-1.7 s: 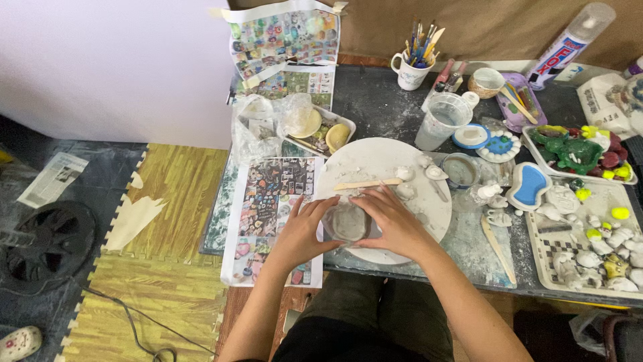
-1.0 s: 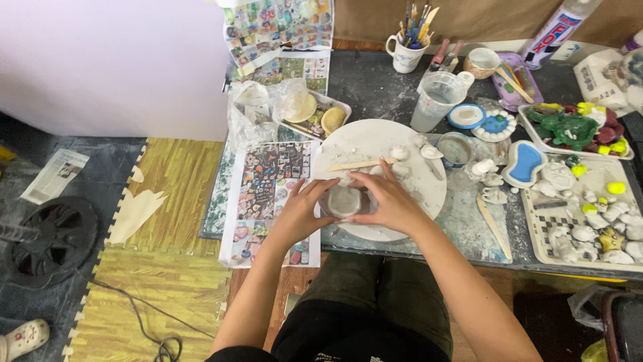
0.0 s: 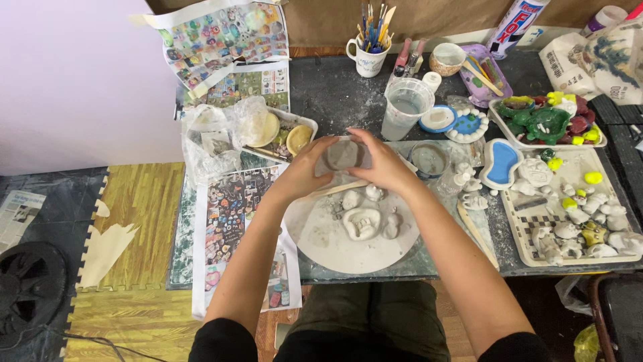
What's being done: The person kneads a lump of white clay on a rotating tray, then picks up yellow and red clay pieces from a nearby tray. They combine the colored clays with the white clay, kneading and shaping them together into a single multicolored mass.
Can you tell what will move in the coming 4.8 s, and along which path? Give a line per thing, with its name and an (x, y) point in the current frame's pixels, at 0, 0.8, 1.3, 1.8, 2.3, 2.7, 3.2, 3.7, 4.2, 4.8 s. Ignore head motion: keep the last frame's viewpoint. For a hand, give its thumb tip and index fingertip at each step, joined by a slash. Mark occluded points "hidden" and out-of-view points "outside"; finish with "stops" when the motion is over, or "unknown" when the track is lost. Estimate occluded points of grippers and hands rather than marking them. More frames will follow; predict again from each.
cat-shaped gray clay dish: (362, 223) (355, 224) (357, 220) (356, 225) (308, 171) (299, 169) (294, 180) stops
small white clay ball: (365, 171) (365, 171) (365, 171) (365, 171) (365, 171) (365, 171) (365, 171) (365, 171) (365, 171) (361, 153)
small white clay ball: (351, 199) (351, 199) (351, 199) (351, 199) hidden hidden hidden (350, 197) (350, 196) (354, 178)
small white clay ball: (374, 191) (374, 191) (374, 191) (374, 191) (374, 191) (374, 191) (374, 191) (374, 191) (370, 184) (389, 175)
oblong gray clay piece: (392, 223) (392, 223) (392, 223) (392, 223) (392, 223) (392, 223) (392, 223) (398, 196) hidden hidden
left hand: (330, 176)/(336, 138) (331, 240)/(341, 210) (341, 248)/(345, 213) (340, 246)/(343, 212) (289, 176)/(290, 155) (286, 169)/(283, 151) (353, 229)/(348, 197) (353, 209)/(346, 181) (352, 208)/(350, 185) (353, 168)/(355, 143)
right hand: (349, 173)/(349, 129) (360, 256)/(360, 211) (356, 238)/(362, 207) (360, 249)/(363, 209) (309, 194)/(308, 152) (298, 188)/(294, 149) (379, 241)/(399, 202) (395, 207)/(401, 189) (370, 200)/(377, 175) (385, 188)/(397, 161)

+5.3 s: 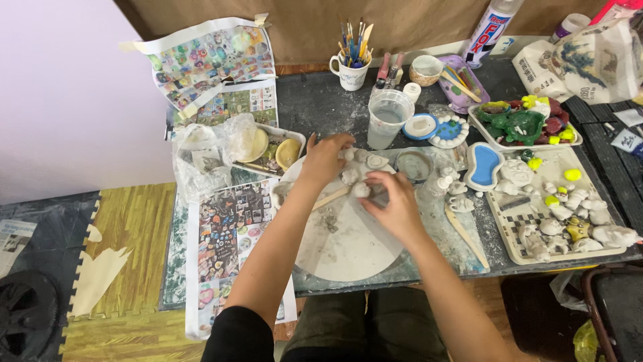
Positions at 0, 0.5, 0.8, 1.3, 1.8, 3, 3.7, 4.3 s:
white tray of painted clay pieces: (523, 125) (523, 125) (523, 125) (523, 125) (523, 125) (516, 126) (509, 129) (524, 119)
left hand: (342, 163)/(352, 143) (347, 161)/(354, 141) (385, 166)/(387, 161) (488, 155)/(487, 145) (490, 136)/(482, 134) (477, 135)/(473, 134) (472, 139)/(454, 131) (483, 124)/(469, 117)
right hand: (361, 200)/(369, 175) (368, 204)/(377, 186) (425, 211)/(414, 211) (511, 157)/(502, 156) (499, 135)/(486, 143) (509, 142)/(500, 146) (566, 111)/(566, 121) (582, 108)/(580, 110)

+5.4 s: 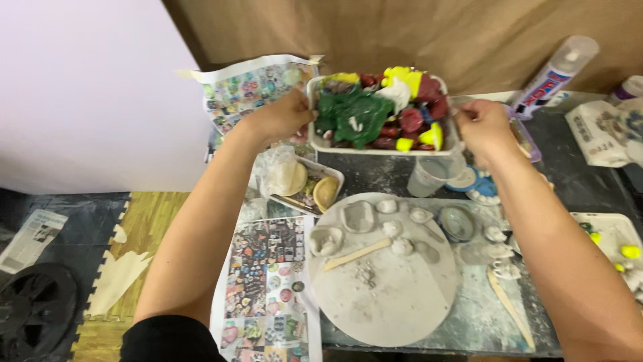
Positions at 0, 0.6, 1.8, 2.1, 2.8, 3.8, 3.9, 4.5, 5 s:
white tray of painted clay pieces: (381, 113) (324, 131) (345, 147) stops
yellow and red clay figure: (416, 84) (416, 84) (416, 84) (357, 128) (367, 141) (383, 293) (380, 292) (356, 285) (358, 290)
left hand: (318, 115)/(313, 121) (275, 127)/(268, 120) (301, 137)/(296, 124) (326, 142)/(320, 125) (336, 182)/(334, 166) (372, 270)/(372, 273) (369, 271)/(367, 277) (347, 265)/(337, 279) (349, 272)/(341, 282)
right hand: (456, 111)/(455, 110) (377, 147)/(380, 140) (376, 163)/(392, 143) (361, 143)/(370, 124) (387, 148)/(378, 150) (394, 262)/(387, 273) (391, 266)/(388, 270) (398, 286)/(415, 286) (406, 278)/(414, 280)

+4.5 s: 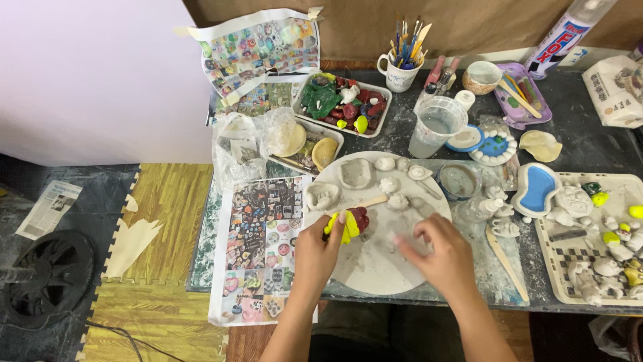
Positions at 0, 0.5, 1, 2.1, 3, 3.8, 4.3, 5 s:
yellow and red clay figure: (349, 224) (351, 231) (385, 258) (390, 241) (384, 244) (382, 246) (394, 245) (394, 245)
left hand: (344, 216)/(335, 231) (346, 223)/(338, 235) (382, 243)/(378, 259) (391, 270)/(374, 220) (370, 262)/(365, 223) (375, 267)/(371, 231) (404, 220)/(397, 183) (451, 141)/(430, 85)
right hand: (397, 239)/(414, 238) (404, 230)/(413, 233) (387, 232)/(385, 243) (409, 222)/(393, 229) (394, 261)/(395, 228) (390, 262)/(393, 228) (477, 235)/(483, 220) (473, 221)/(489, 195)

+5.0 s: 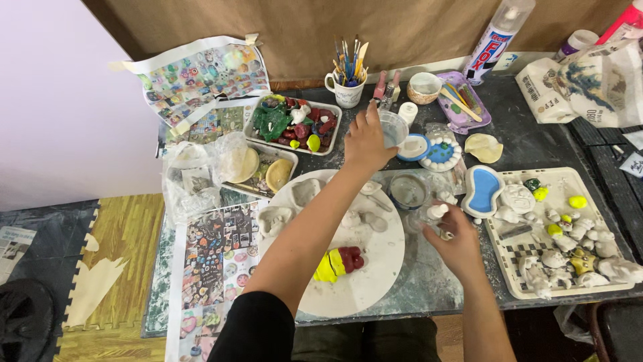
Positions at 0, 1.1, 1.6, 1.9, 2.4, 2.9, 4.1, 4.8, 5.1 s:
yellow and red clay figure: (338, 263) (328, 267) stops
small clear spray bottle: (430, 216) (361, 274) (344, 254) hidden hidden hidden hidden hidden hidden
left hand: (397, 152)/(370, 101) (332, 292)/(316, 250) (331, 285)/(316, 250) (332, 288)/(316, 251) stops
right hand: (423, 228)/(435, 201) (364, 290)/(336, 247) (360, 280)/(324, 246) (362, 266)/(325, 241) (364, 259)/(326, 239) (367, 259)/(330, 240) (359, 263)/(321, 248) (357, 260)/(318, 249) (362, 259)/(325, 247)

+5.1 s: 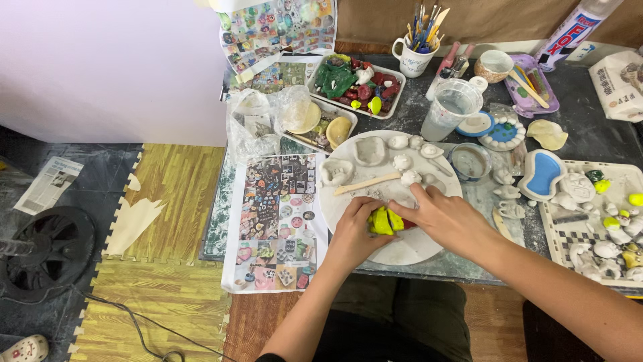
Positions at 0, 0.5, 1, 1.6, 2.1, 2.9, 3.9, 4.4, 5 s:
yellow and red clay figure: (389, 221) (392, 220) (387, 221) (393, 220) (391, 220) (400, 218) (394, 215) (398, 211) (404, 208)
small clear spray bottle: hidden hidden hidden (422, 200) (454, 202) (505, 205) (498, 207) stops
left hand: (394, 241)/(382, 205) (393, 239)/(386, 204) (395, 239)/(379, 197) (394, 239)/(382, 201) (393, 239)/(381, 202) (401, 234)/(399, 204) (397, 230)/(390, 195) (391, 222)/(388, 198) (394, 215)/(390, 203)
right hand: (425, 217)/(389, 201) (429, 221)/(396, 199) (420, 213)/(381, 197) (441, 212)/(402, 195) (425, 208)/(388, 194) (482, 203)/(521, 187) (408, 234)/(406, 207) (407, 216)/(405, 203) (411, 214)/(420, 197)

